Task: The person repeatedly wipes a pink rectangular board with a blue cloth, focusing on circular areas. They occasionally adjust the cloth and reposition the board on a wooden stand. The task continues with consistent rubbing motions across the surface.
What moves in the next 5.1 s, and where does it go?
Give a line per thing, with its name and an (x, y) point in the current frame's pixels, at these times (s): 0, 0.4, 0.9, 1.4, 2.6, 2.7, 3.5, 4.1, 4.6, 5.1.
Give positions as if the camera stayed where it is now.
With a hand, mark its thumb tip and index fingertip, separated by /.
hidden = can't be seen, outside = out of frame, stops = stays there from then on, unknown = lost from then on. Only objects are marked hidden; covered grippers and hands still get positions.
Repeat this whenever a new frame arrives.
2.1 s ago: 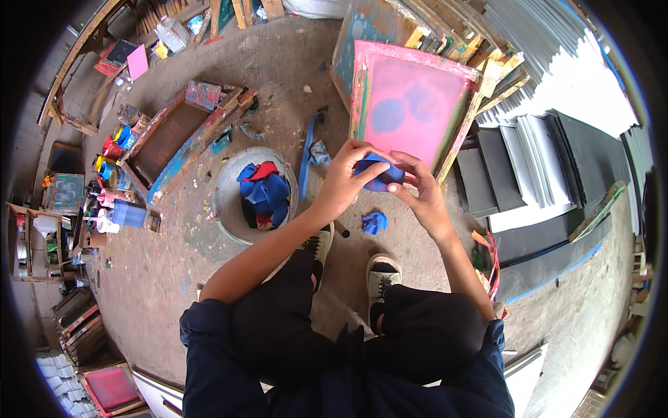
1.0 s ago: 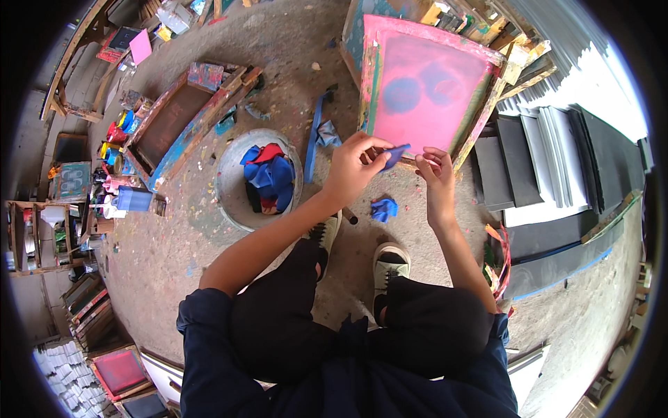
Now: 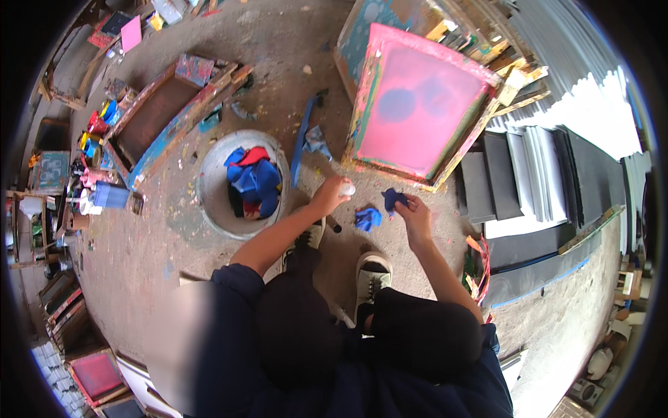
blue cloth: (394, 199) (425, 169) (469, 145) (430, 163) (437, 152) (447, 156) (394, 193) (442, 135) (422, 149) (424, 144)
small white plastic bottle: (347, 189) (373, 163) (452, 161) (421, 160) (400, 149) (394, 148) (367, 192) stops
left hand: (348, 200)/(348, 182) (379, 175)/(375, 154) (465, 180)/(451, 155) (429, 177)/(404, 157) (412, 172)/(396, 145) (408, 164)/(396, 137) (369, 200)/(375, 187) (366, 146)/(362, 129) (359, 138)/(365, 119) (358, 137)/(353, 108)
right hand: (396, 202)/(399, 194) (438, 165)/(433, 158) (484, 135)/(479, 128) (445, 151)/(442, 142) (460, 146)/(448, 139) (467, 148)/(455, 141) (408, 189)/(404, 188) (439, 133)/(444, 129) (401, 161)/(416, 142) (394, 156)/(412, 138)

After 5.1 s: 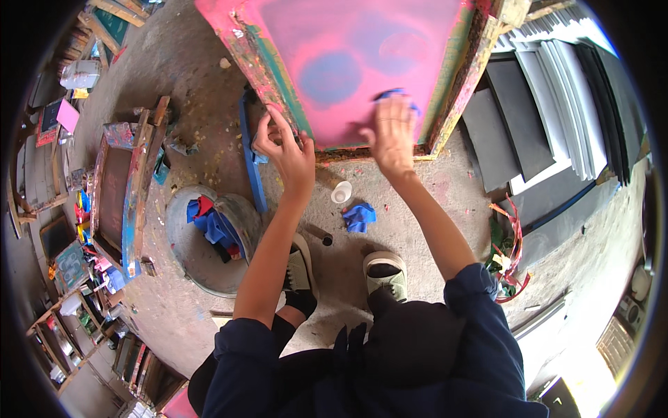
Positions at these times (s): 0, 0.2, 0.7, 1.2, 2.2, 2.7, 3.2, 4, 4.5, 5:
blue cloth: (397, 101) (404, 102) (410, 102) (403, 91) (405, 98) (383, 123) (381, 111) (394, 104) (383, 99) (394, 102)
right hand: (361, 133)/(377, 99) (367, 134)/(377, 102) (370, 127)/(384, 97) (370, 117)/(385, 87) (361, 124)/(393, 96) (358, 151)/(375, 115) (368, 134)/(379, 102) (366, 133)/(383, 102) stops

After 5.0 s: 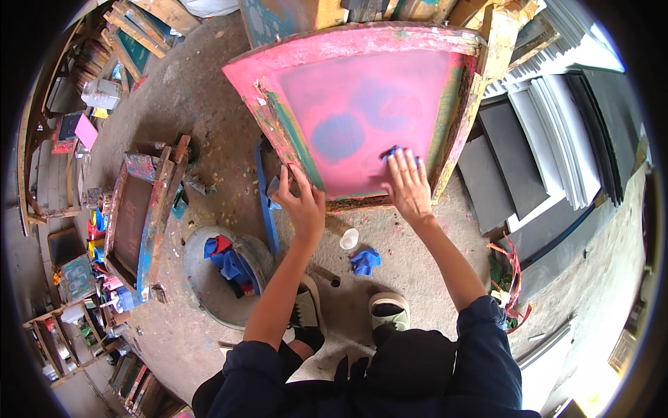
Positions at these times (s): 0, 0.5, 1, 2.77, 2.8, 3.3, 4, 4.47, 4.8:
blue cloth: (398, 156) (382, 149) (398, 168) (387, 221) stops
blue cloth: (365, 261) (365, 261) (365, 261) (396, 167) (396, 166) (401, 163) (402, 151) (389, 172) (409, 151)
left hand: (309, 187)/(293, 165) (311, 187)/(296, 165) (310, 186)/(295, 164) (313, 192)/(305, 178) (312, 188)/(305, 175) (308, 186)/(305, 178) (312, 185)/(306, 184) stops
right hand: (376, 182)/(386, 151) (365, 186)/(373, 154) (381, 191)/(390, 162) (399, 168)/(410, 156) (391, 172)/(405, 156) (373, 186)/(389, 157) (376, 185)/(387, 154) (379, 193)/(386, 165) (382, 176)/(400, 147)

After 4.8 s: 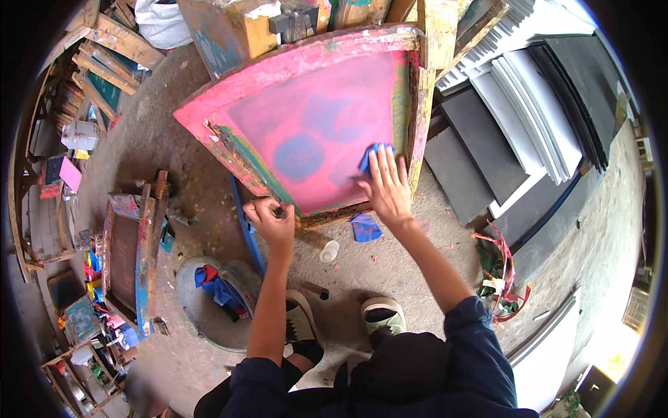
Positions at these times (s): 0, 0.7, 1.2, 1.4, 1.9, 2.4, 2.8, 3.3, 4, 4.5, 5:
blue cloth: (365, 228) (365, 228) (365, 228) (365, 228) (365, 228) (362, 227) (357, 221) (349, 233) (357, 247) (361, 229) (351, 233)
blue cloth: (375, 157) (369, 167) (343, 173) (354, 200) (381, 227) (319, 238) (327, 235) hidden hidden (327, 235) (327, 235)
small white plastic bottle: (329, 252) (329, 252) (329, 252) (329, 252) (329, 252) (329, 252) (329, 252) hidden hidden (334, 250) (347, 247)
left hand: (283, 205)/(275, 204) (284, 205)/(275, 205) (291, 209)/(280, 203) (315, 222)/(304, 207) (363, 232)/(351, 233) (316, 241)/(306, 228) (318, 233)/(313, 222) (346, 234)/(340, 217) (353, 241)/(347, 235) (347, 253)/(334, 237) (357, 249)/(343, 237)
right hand: (354, 185)/(367, 153) (355, 189)/(365, 162) (362, 183)/(347, 176) (367, 199)/(361, 186) (401, 223)/(395, 212) (370, 218)/(371, 206) (373, 215)/(371, 211) (386, 249)/(390, 227) (366, 230)/(361, 227) (364, 226)/(365, 218) (358, 235)/(351, 226)

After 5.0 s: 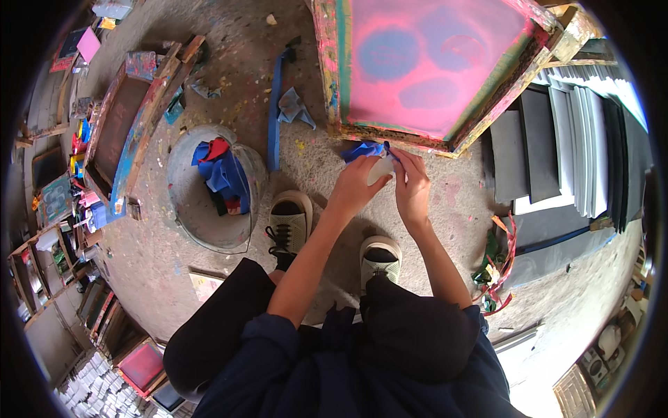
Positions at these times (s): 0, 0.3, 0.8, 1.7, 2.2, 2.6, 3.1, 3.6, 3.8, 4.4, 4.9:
blue cloth: (395, 157) (394, 161) (397, 162) (453, 99) (424, 101) (444, 96) (443, 81) (433, 98) (451, 103) (421, 112) (422, 110)
small white plastic bottle: (381, 170) (385, 171) (389, 170) (372, 182) stops
left hand: (389, 177)/(378, 159) (389, 179)/(378, 164) (392, 179)/(380, 161) (363, 153)/(357, 132) (340, 105)/(336, 98) (342, 105)/(334, 99) (337, 105)/(330, 101) (339, 105)/(331, 100) (340, 105)/(329, 100) (333, 100)/(322, 78) (342, 102)/(324, 72)
right hand: (398, 163)/(395, 150) (401, 164)/(399, 157) (406, 161)/(401, 159) (422, 107)/(448, 92) (402, 122)/(416, 93) (402, 119)/(416, 91) (407, 104)/(421, 77) (406, 119)/(413, 93) (415, 122)/(428, 97) (404, 125)/(420, 101) (402, 131)/(418, 105)

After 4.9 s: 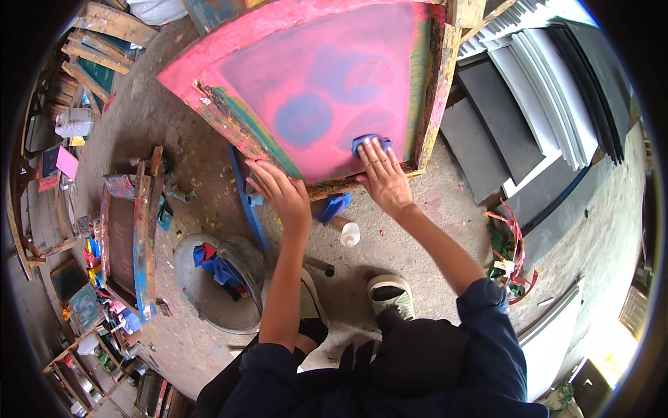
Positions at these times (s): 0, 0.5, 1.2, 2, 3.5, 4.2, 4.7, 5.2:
blue cloth: (371, 145) (379, 146) (381, 125) (369, 161) hidden (398, 153) stops
blue cloth: (334, 208) (334, 208) (334, 208) (330, 208) (353, 144) (357, 148) (378, 116) (332, 136)
left hand: (292, 175)/(262, 158) (295, 177)/(263, 158) (293, 179)/(262, 157) (323, 210)/(316, 202) (287, 170)/(270, 173) (288, 173)/(268, 173) (285, 168)/(266, 171) (291, 168)/(270, 170)
right hand: (361, 173)/(365, 143) (365, 168)/(372, 138) (359, 155)/(374, 123) (389, 174)/(367, 161) (341, 172)/(354, 135) (338, 172)/(356, 138) (338, 147)/(372, 112) (324, 173)/(331, 137)

